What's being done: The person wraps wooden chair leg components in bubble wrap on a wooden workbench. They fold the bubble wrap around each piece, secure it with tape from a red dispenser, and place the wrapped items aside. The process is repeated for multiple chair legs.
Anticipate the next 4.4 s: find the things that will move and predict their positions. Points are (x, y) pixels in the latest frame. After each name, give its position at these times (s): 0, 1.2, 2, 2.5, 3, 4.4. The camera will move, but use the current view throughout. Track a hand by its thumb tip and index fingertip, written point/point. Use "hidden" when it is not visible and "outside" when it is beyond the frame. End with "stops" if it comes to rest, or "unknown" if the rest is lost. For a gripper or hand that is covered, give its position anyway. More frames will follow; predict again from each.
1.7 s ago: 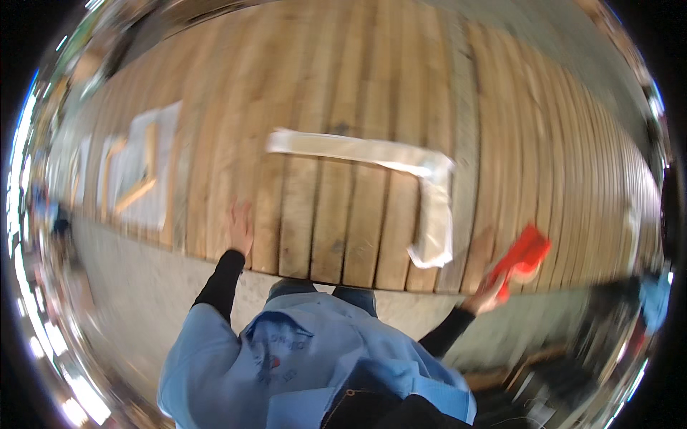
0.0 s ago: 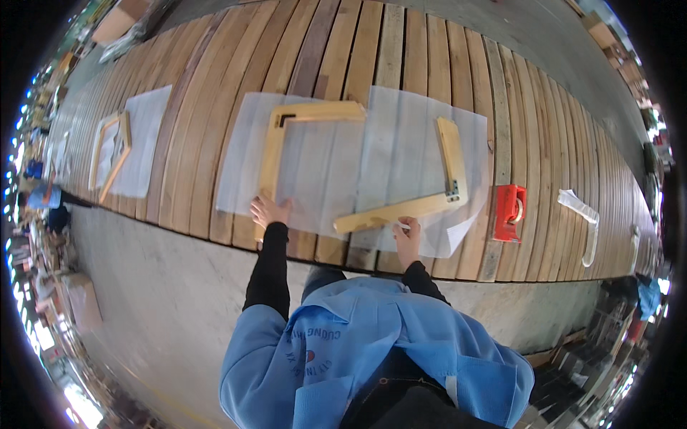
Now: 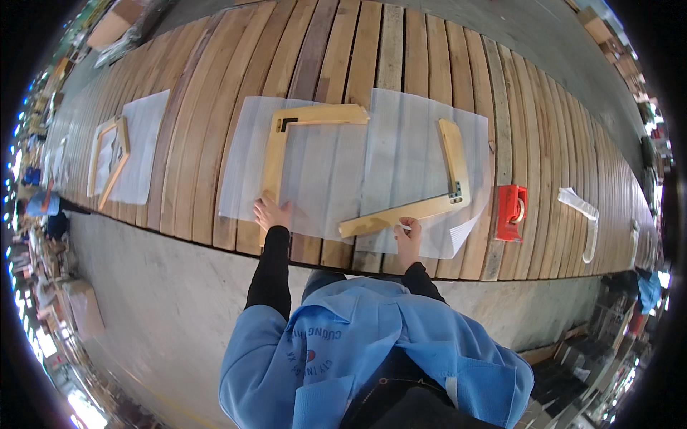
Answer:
L-shaped wooden chair leg: (276, 144) (341, 33) (357, 47) stops
L-shaped wooden chair leg: (435, 206) (435, 206) (436, 204) (449, 241) (428, 289) (427, 190)
translucent bubble wrap sheet: (295, 169) (294, 154) (297, 161) (268, 173) (290, 179) (367, 191)
left hand: (285, 204)/(261, 194) (306, 196)/(296, 168) (300, 206)/(291, 182) (318, 226)/(321, 196) (359, 206)/(360, 187) (391, 213)/(380, 192)
right hand: (392, 223)/(397, 217) (367, 61)/(361, 45) (391, 223)/(384, 209) (518, 256)/(542, 232) (536, 341)/(546, 320) (467, 136)/(481, 144)

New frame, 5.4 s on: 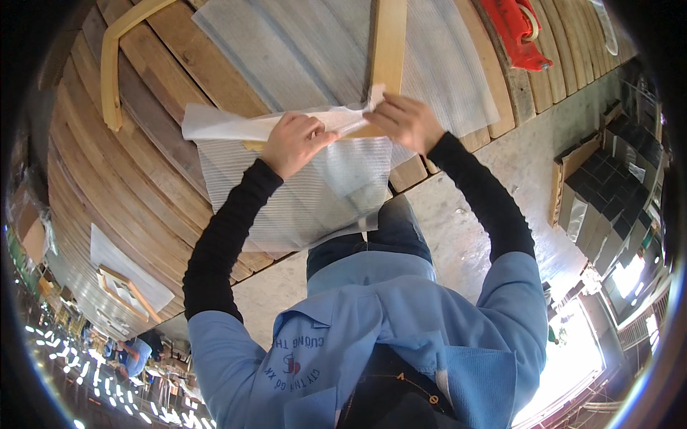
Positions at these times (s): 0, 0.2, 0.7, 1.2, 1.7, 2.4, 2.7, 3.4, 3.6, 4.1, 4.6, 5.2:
L-shaped wooden chair leg: (388, 75) (388, 75) (390, 111) (370, 129) (385, 136) (363, 129) (362, 114) (362, 115) (362, 122) (359, 127) (353, 127) (346, 129)
translucent bubble wrap sheet: (295, 166) (298, 182) (301, 191) (316, 218) (335, 220) (333, 215) (325, 215) (320, 212) (317, 215) (312, 214) (313, 218) (319, 212)
translucent bubble wrap sheet: (349, 54) (349, 54) (349, 54) (389, 95) (387, 68) (363, 59) (359, 49) (338, 57) (363, 69) (375, 98) (395, 93) (382, 69)
left hand: (326, 140)/(334, 138) (335, 175)/(339, 171) (335, 155)/(346, 123) (342, 197)/(343, 162) (365, 207)/(363, 174) (360, 197)/(349, 168) (364, 197)/(355, 167) (357, 195)/(349, 163) (355, 194)/(345, 162) (342, 192)/(321, 160) (369, 177)/(354, 154) (375, 171)/(372, 150)
right hand: (379, 125)/(367, 115) (384, 163)/(370, 154) (401, 157)/(403, 135) (408, 122)/(422, 98) (417, 67)/(424, 41) (281, 100)/(262, 101) outside (298, 128)/(279, 144) (306, 120)/(288, 129) (386, 144)/(368, 150) (400, 149)/(377, 145) (394, 112)/(375, 103)

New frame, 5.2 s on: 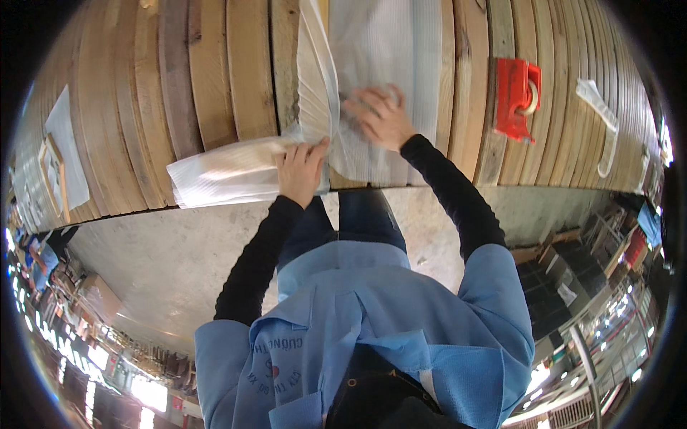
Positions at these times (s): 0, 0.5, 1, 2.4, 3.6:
L-shaped wooden chair leg: (148, 3) (148, 3) (148, 3) (236, 146) (344, 122)
L-shaped wooden chair leg: (316, 113) (321, 108) (331, 108) (330, 94) hidden
translucent bubble wrap sheet: (252, 172) (246, 169) (242, 168) (235, 184) (235, 184)
translucent bubble wrap sheet: (376, 75) (368, 55) stops
left hand: (320, 160)/(327, 139) (325, 165)/(331, 145) (336, 178)/(337, 147) (342, 186)/(345, 157) (354, 212)/(358, 195)
right hand: (365, 118)/(353, 100) outside outside (418, 13)/(435, 21) (319, 155)/(283, 130)

